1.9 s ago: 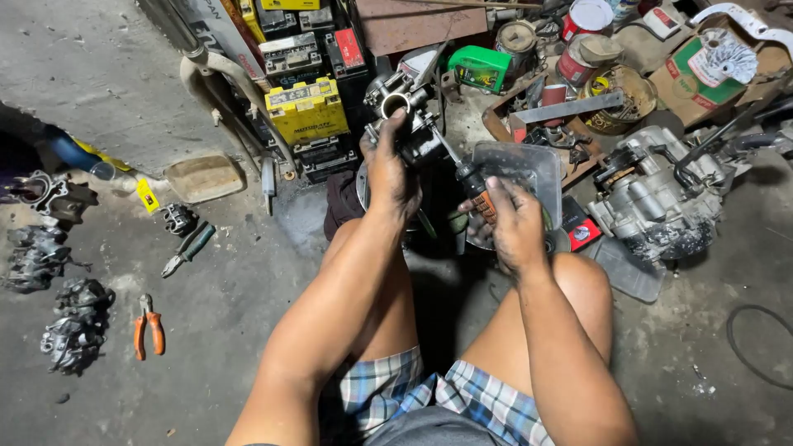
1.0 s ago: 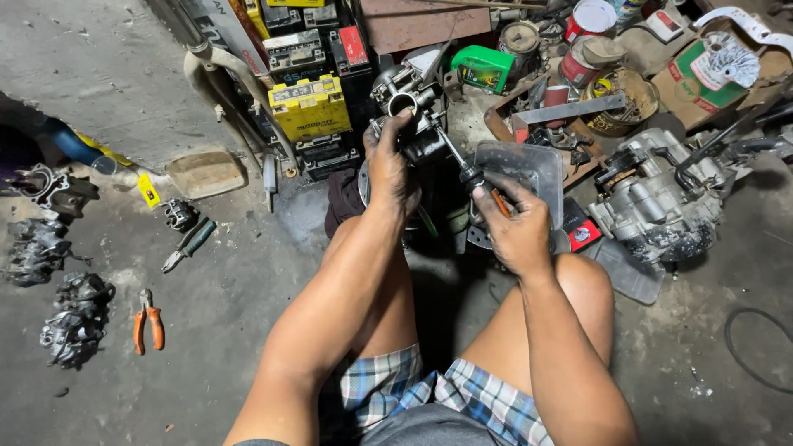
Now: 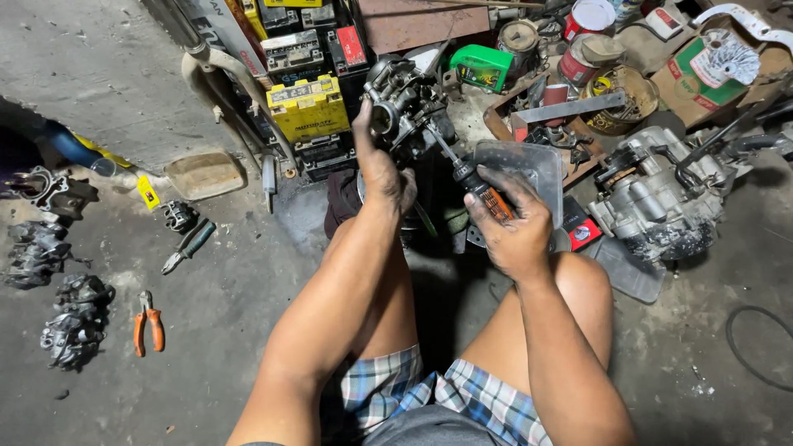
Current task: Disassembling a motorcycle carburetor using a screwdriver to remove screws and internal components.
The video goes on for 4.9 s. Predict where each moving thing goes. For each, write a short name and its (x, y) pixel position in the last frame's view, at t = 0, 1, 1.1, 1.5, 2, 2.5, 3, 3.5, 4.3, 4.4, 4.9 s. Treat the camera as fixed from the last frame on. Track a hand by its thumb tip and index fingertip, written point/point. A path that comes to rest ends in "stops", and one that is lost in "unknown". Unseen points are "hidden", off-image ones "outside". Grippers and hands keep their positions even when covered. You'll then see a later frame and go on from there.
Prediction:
orange and black screwdriver: (472, 181) (473, 176) (473, 177) (477, 177) (476, 175) (483, 172) (476, 172) (481, 169) (488, 171) stops
left hand: (365, 92)/(394, 94) (399, 97)/(400, 93) (397, 100)/(400, 95) (397, 99)/(400, 97) (400, 103)/(404, 103) (397, 98)/(403, 100) (400, 96)/(406, 104) (405, 91)/(413, 107) (403, 91)/(414, 104) stops
right hand: (466, 196)/(479, 176) (497, 181)/(493, 172) (486, 186)/(493, 174) (486, 188)/(500, 167) (520, 174)/(497, 166) (484, 188)/(508, 163) (503, 181)/(502, 168) (521, 172)/(519, 161) (488, 186)/(526, 150) (487, 188)/(525, 152) (493, 185)/(521, 151)

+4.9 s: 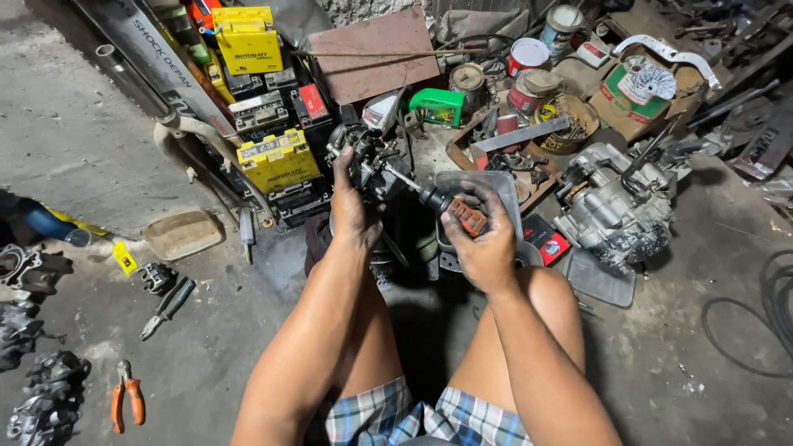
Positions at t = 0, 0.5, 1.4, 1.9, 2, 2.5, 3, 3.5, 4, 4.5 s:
right hand: (447, 213)/(467, 181) (461, 208)/(464, 186) (439, 220)/(459, 189) (452, 211)/(464, 185) (445, 216)/(467, 183) (459, 208)/(463, 185) (438, 216)/(465, 181) (456, 210)/(467, 186) (458, 211)/(452, 199) (437, 224)/(455, 191)

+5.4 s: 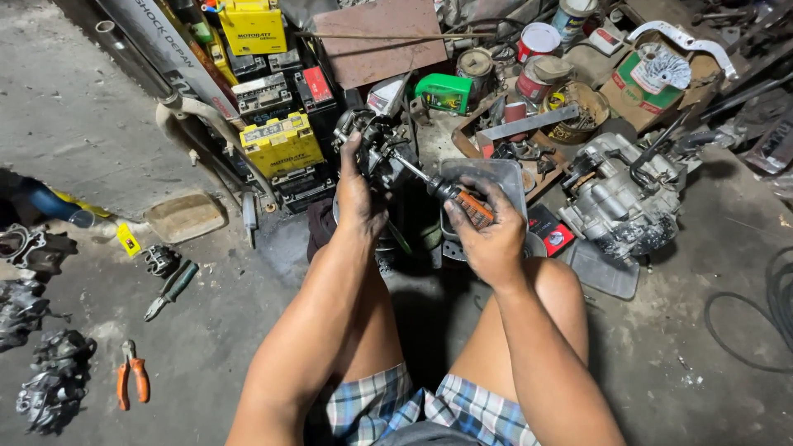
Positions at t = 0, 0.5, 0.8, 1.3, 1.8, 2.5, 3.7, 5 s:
right hand: (447, 204)/(462, 181) (469, 194)/(467, 181) (442, 208)/(462, 180) (451, 203)/(464, 179) (469, 194)/(460, 184) (471, 190)/(463, 178) (448, 201)/(476, 167) (445, 208)/(465, 177)

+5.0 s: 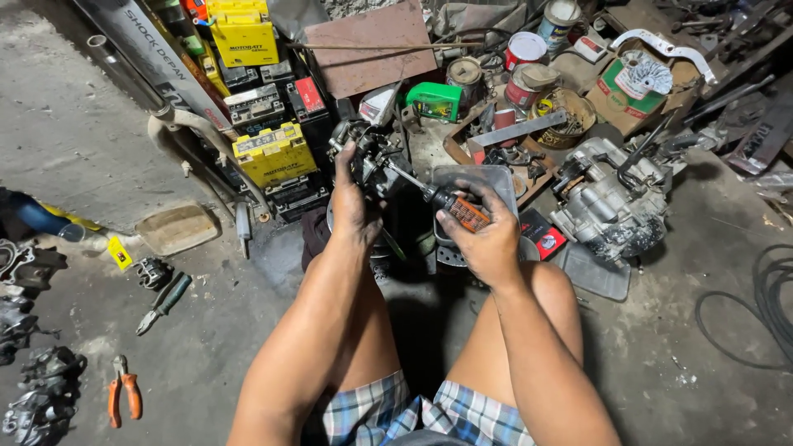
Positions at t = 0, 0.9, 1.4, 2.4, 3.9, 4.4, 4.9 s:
right hand: (438, 214)/(457, 183) (458, 202)/(454, 187) (438, 211)/(458, 182) (453, 206)/(447, 198) (449, 209)/(458, 183) (453, 207)/(453, 185) (433, 225)/(451, 188)

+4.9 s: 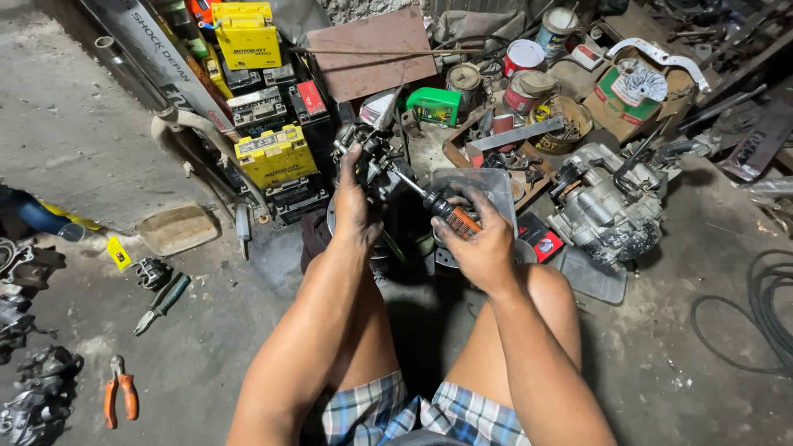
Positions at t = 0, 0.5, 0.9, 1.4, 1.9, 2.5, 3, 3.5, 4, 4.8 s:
metal motorcycle carburetor: (370, 159) (372, 160) (372, 159) (373, 160) (373, 159) (372, 161) (374, 159) (373, 160) (377, 164) (397, 174)
orange and black screwdriver: (439, 206) (439, 205) (440, 207) (438, 207) (438, 209) (439, 209) (441, 207) (439, 207) (456, 192) (438, 182)
left hand: (365, 135)/(371, 139) (366, 137)/(373, 143) (364, 138)/(373, 144) (364, 138)/(373, 144) (363, 140)/(373, 143) (365, 140)/(374, 145) (366, 137)/(374, 143) (366, 134)/(373, 143) (375, 143)/(384, 152) (397, 166)/(386, 185)
right hand: (433, 226)/(450, 190) (440, 216)/(449, 192) (433, 220)/(450, 187) (445, 211)/(442, 198) (434, 223)/(443, 198) (437, 223)/(445, 200) (439, 222)/(448, 201) (441, 222)/(449, 200) (448, 202)/(458, 196) (423, 197)/(437, 185)

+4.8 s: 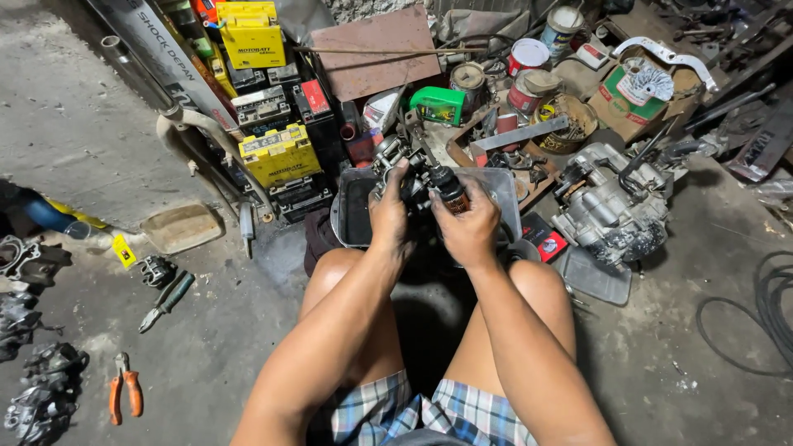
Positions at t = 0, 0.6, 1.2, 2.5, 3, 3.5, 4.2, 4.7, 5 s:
left hand: (402, 164)/(390, 184) (408, 163)/(385, 188) (404, 166)/(392, 185) (409, 161)/(386, 186) (415, 159)/(394, 181) (416, 155)/(398, 177) (417, 158)/(396, 180) stops

